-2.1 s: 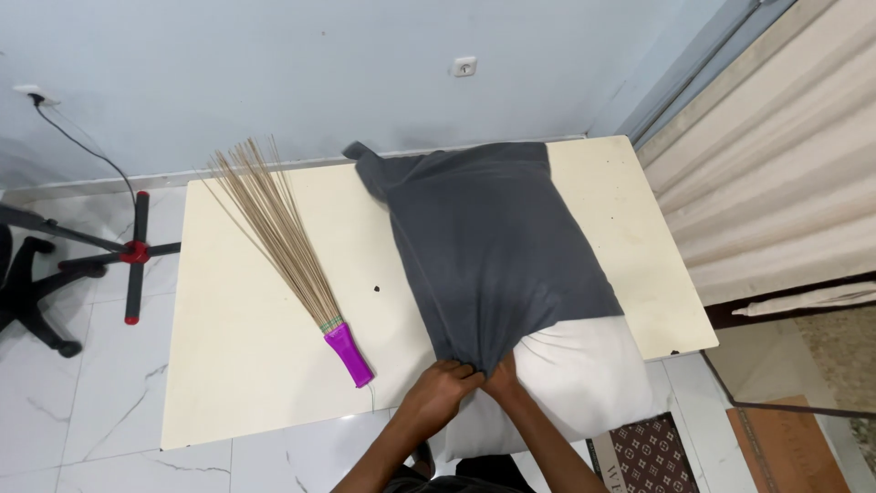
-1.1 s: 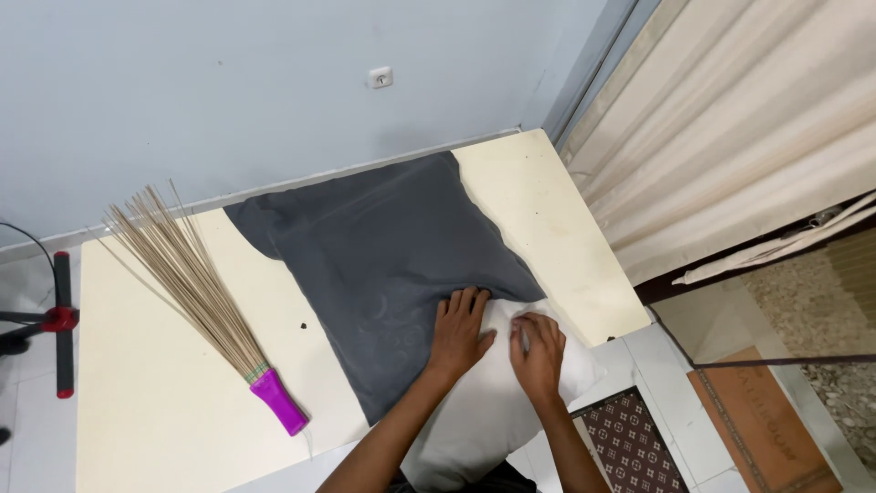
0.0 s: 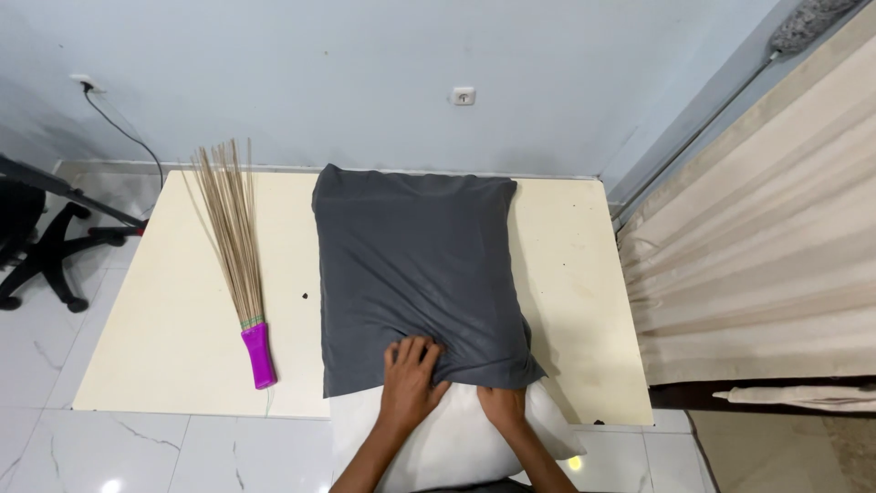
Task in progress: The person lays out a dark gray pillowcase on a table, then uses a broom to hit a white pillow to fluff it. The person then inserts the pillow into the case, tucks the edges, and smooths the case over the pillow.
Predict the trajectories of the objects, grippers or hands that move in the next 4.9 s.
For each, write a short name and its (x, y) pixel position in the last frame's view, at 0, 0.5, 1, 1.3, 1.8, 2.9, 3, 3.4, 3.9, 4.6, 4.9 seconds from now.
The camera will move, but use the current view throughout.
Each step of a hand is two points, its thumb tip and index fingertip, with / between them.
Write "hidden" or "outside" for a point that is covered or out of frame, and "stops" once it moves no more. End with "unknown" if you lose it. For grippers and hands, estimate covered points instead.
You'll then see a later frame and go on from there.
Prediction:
dark gray pillowcase: (422, 281) (426, 291) (424, 288) (422, 295) (413, 281) (406, 233) (408, 232) (422, 229) (426, 231) (437, 248) (433, 246)
white pillow: (454, 438) (451, 446) (437, 446) (446, 454) (414, 440) (450, 364) (450, 364) (458, 377) (453, 383) (437, 395) (456, 387)
left hand: (444, 382)/(445, 351) (427, 418)/(431, 407) (347, 406)/(346, 392) (351, 433)/(351, 423) (266, 423)/(299, 411) (439, 302)/(441, 286) (451, 291)/(453, 277) (475, 281)/(479, 277) (478, 285)/(484, 277) (488, 348)/(494, 349) (446, 324)/(445, 308)
right hand: (504, 383)/(510, 366) (467, 391)/(491, 358) (491, 395)/(515, 367) (525, 405)/(533, 394) (412, 381)/(396, 358) (503, 428)/(507, 449) (501, 410)/(516, 440) (493, 347)/(519, 316) (465, 344)/(488, 306) (476, 321)/(496, 304) (486, 317)/(510, 294)

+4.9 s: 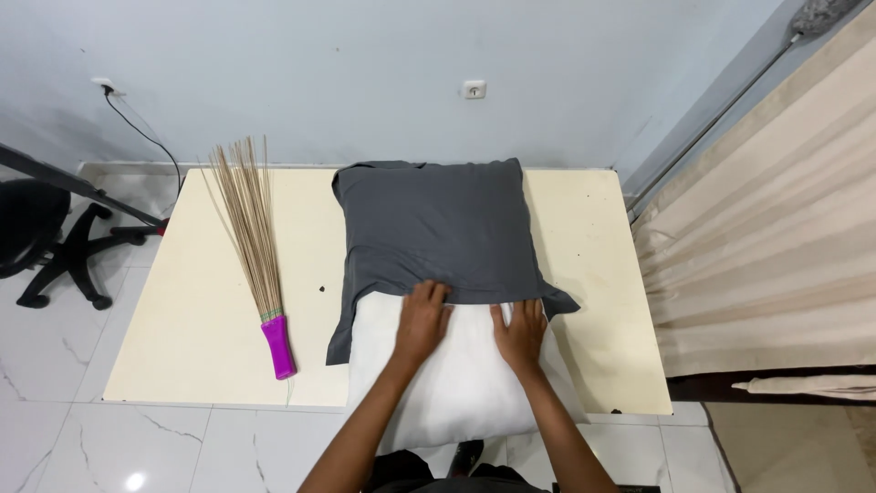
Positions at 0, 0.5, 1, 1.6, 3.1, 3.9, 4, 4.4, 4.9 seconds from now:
dark gray pillowcase: (438, 233) (427, 228) (415, 229) (411, 241) (444, 236) (451, 170) (475, 190) (466, 222) (469, 223)
white pillow: (463, 370) (465, 364) (468, 360) (467, 367) (474, 387) (465, 386) (465, 388) (493, 349) (500, 347)
left hand: (452, 308)/(450, 293) (396, 284)/(393, 283) (378, 329)/(377, 315) (346, 352)/(356, 348) (514, 317)/(515, 308) (445, 339)/(433, 319) (422, 353)/(410, 335) (392, 331)/(381, 297) (399, 305)/(402, 293)
right hand: (491, 302)/(514, 280) (381, 344)/(402, 308) (383, 326)/(401, 307) (385, 342)/(404, 324) (540, 312)/(543, 303) (412, 297)/(405, 288) (386, 316)/(376, 299) (420, 369)/(414, 356) (416, 345)/(423, 312)

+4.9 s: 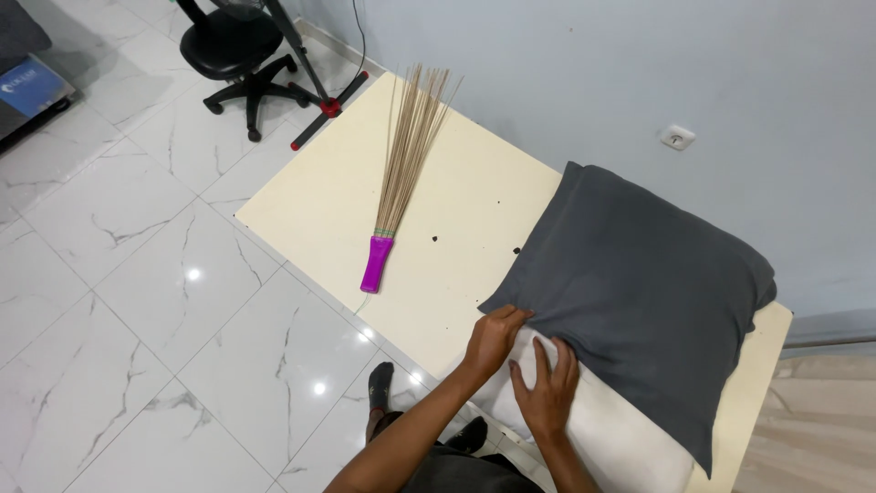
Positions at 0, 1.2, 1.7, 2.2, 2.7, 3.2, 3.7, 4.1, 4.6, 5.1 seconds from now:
dark gray pillowcase: (641, 294) (642, 308) (643, 308) (654, 307) (648, 322) (640, 309) (640, 322) (646, 304) (617, 299) (614, 294)
white pillow: (595, 425) (592, 448) (566, 429) (534, 411) (532, 421) (534, 417) (571, 434) (595, 433) (583, 445) (544, 418)
left hand: (522, 323)/(530, 314) (664, 421)/(679, 402) (684, 425)/(696, 421) (676, 442)/(697, 433) (610, 429)/(640, 425) (524, 345)/(541, 331) (512, 321)/(530, 313) (509, 313)/(530, 313) (499, 348)/(519, 357) (544, 400)/(566, 369)
right hand: (512, 366)/(537, 342) (648, 437)/(694, 437) (669, 454)/(687, 465) (625, 440)/(650, 433) (633, 445)/(664, 439) (634, 475)/(644, 480) (493, 392)/(530, 379) (551, 379)/(570, 367) (521, 355)/(538, 348) (559, 429)/(588, 431)

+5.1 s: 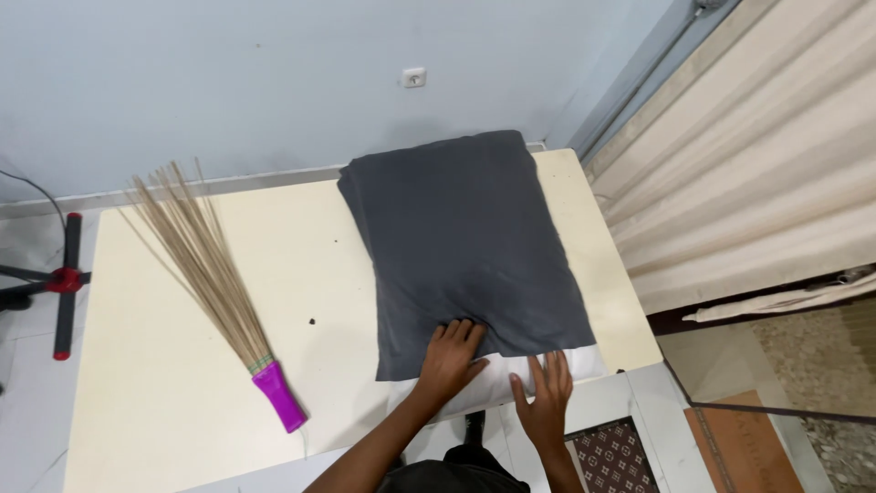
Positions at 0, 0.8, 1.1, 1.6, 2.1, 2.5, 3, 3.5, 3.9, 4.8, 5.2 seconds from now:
dark gray pillowcase: (465, 246) (460, 252) (460, 250) (492, 152) (499, 220) (497, 231) (516, 228) (507, 229) (502, 229) (478, 237) (473, 252)
white pillow: (500, 378) (532, 363) (512, 372) (574, 305) (548, 342) (564, 345) (511, 366) (548, 347) (567, 336) (542, 347) (570, 339)
left hand: (489, 371)/(483, 333) (485, 367)/(477, 374) (416, 342)/(386, 350) (590, 271)/(566, 238) (538, 285)/(523, 257) (581, 280)/(578, 264) (611, 311)/(615, 305) (521, 320)/(516, 299) (505, 341)/(511, 342) (458, 363)/(456, 352) (460, 412)/(462, 408)
right hand: (516, 376)/(533, 356) (533, 370)/(539, 343) (514, 379)/(510, 328) (570, 300)/(561, 270) (572, 379)/(558, 393) (622, 313)/(625, 308) (565, 306)/(575, 286) (595, 313)/(607, 294) (496, 347)/(504, 320) (531, 381)/(538, 378) (494, 365)/(507, 355)

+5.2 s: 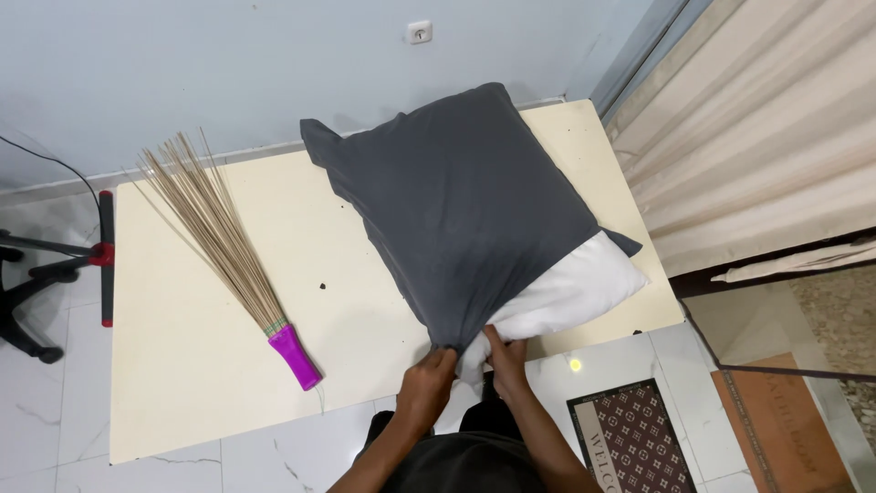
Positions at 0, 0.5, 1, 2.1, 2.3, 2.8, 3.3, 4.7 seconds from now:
dark gray pillowcase: (454, 208) (460, 211) (474, 202) (514, 188) (515, 188) (479, 203) (507, 238) (473, 249)
white pillow: (561, 294) (557, 315) (570, 316) (544, 328) (546, 317) (508, 316) (547, 343) (497, 378)
left hand: (447, 367)/(448, 363) (510, 328)/(501, 323) (601, 251)/(599, 240) (572, 297)/(570, 278) (555, 290)/(548, 282) (538, 279)/(536, 272) (542, 347)/(539, 335) (462, 445)/(457, 459)
right hand: (484, 322)/(500, 313) (599, 334)/(579, 329) (605, 298)/(631, 292) (560, 338)/(547, 330) (556, 322)/(545, 316) (524, 317)/(519, 312) (557, 347)/(550, 339) (501, 457)/(491, 418)

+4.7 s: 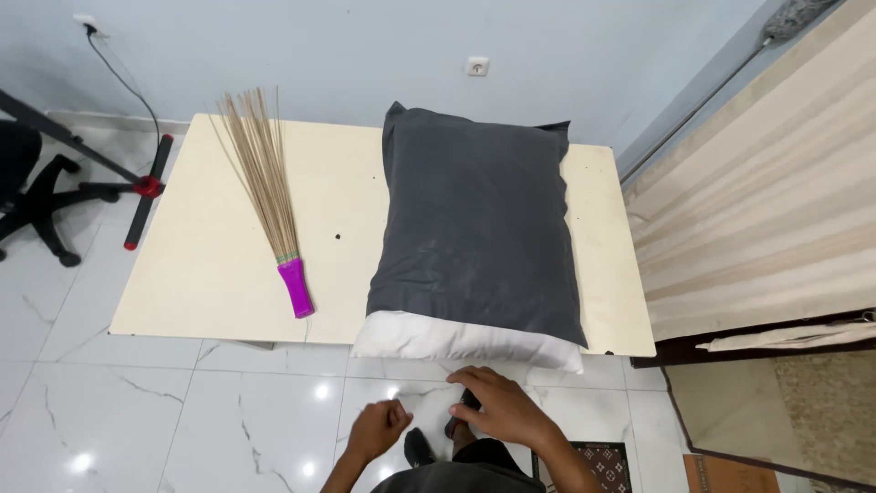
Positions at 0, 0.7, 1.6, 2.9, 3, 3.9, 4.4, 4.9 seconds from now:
dark gray pillowcase: (476, 222) (485, 216) (463, 229) (487, 252) (489, 247) stops
white pillow: (465, 341) (523, 346) (535, 350) hidden hidden hidden hidden hidden
left hand: (415, 412)/(407, 425) (435, 313)/(440, 308) (443, 363)/(445, 365) (589, 356)/(599, 355) (589, 356)/(594, 350) (631, 346)/(648, 328) (473, 414)/(472, 379) (455, 417)/(456, 409)
right hand: (449, 408)/(450, 377) (432, 336)/(431, 314) (433, 354)/(431, 351) (539, 351)/(529, 350) (539, 353)/(528, 350) (560, 341)/(543, 333) (521, 379)/(497, 374) (509, 340)/(496, 335)

